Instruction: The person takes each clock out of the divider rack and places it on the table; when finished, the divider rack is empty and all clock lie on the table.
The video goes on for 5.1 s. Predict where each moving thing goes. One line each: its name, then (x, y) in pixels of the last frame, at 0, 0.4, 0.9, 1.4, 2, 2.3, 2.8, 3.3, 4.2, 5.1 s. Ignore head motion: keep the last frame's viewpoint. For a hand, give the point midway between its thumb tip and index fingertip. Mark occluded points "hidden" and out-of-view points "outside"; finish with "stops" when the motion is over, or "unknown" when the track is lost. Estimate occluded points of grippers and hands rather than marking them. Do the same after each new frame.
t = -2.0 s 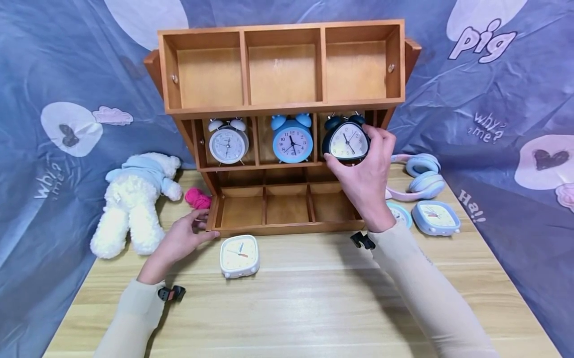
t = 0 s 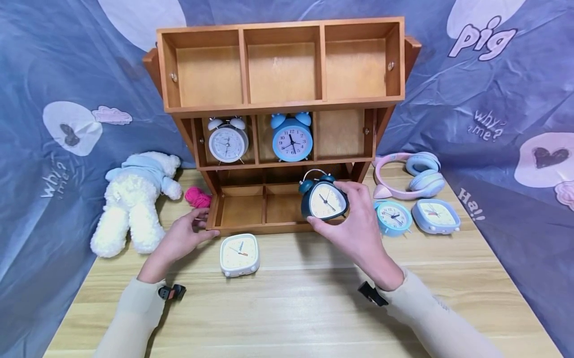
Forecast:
dark teal triangular alarm clock: (326, 201) (310, 224) (297, 244) (294, 252) stops
right hand: (329, 203) (312, 227) (300, 248) (296, 256) (295, 258) (295, 257) (294, 256) (295, 254) (312, 178) (301, 140)

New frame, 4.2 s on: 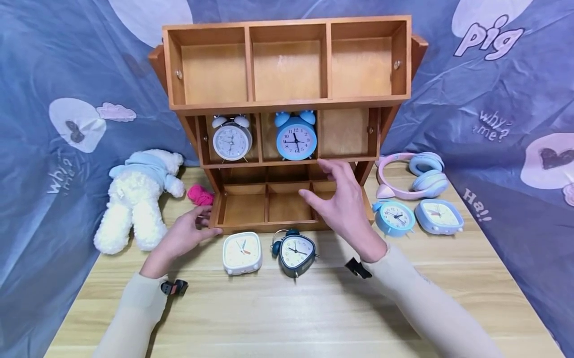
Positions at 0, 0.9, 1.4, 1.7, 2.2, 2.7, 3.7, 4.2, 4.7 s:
right hand: (315, 177) (305, 139) (298, 133) (295, 134) stops

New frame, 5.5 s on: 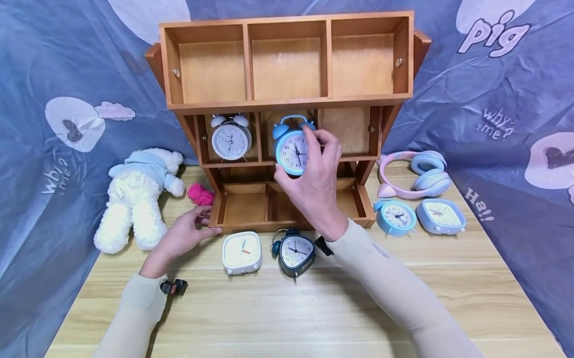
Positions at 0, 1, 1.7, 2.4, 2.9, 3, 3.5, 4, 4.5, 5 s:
large light blue twin-bell alarm clock: (297, 152) (320, 186) (333, 209) (340, 239) (341, 250) (341, 252) stops
right hand: (296, 145) (320, 182) (334, 205) (343, 236) (345, 248) (345, 250) (345, 251) (344, 251) (343, 250) (338, 237)

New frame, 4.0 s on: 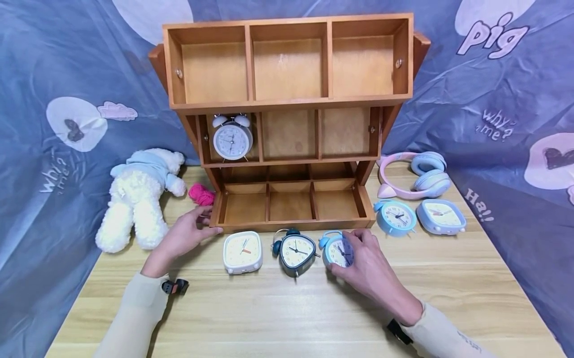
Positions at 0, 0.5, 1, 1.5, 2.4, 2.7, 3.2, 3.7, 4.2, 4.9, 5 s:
right hand: (345, 251) (344, 249) (339, 237) (316, 218) (281, 181) (266, 161) (241, 147) (235, 142) (231, 138) stops

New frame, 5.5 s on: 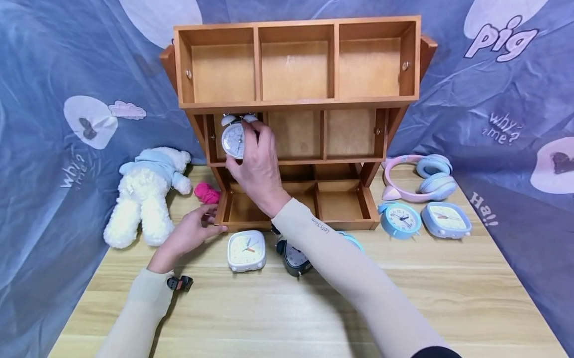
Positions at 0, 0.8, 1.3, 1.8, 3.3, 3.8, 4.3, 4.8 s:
white round twin-bell alarm clock: (239, 140) (232, 145) (234, 151) (251, 165) (327, 212) (364, 227) (386, 242) (388, 250)
right hand: (239, 136) (232, 142) (233, 147) (251, 163) (332, 212) (371, 226) (393, 242) (395, 251)

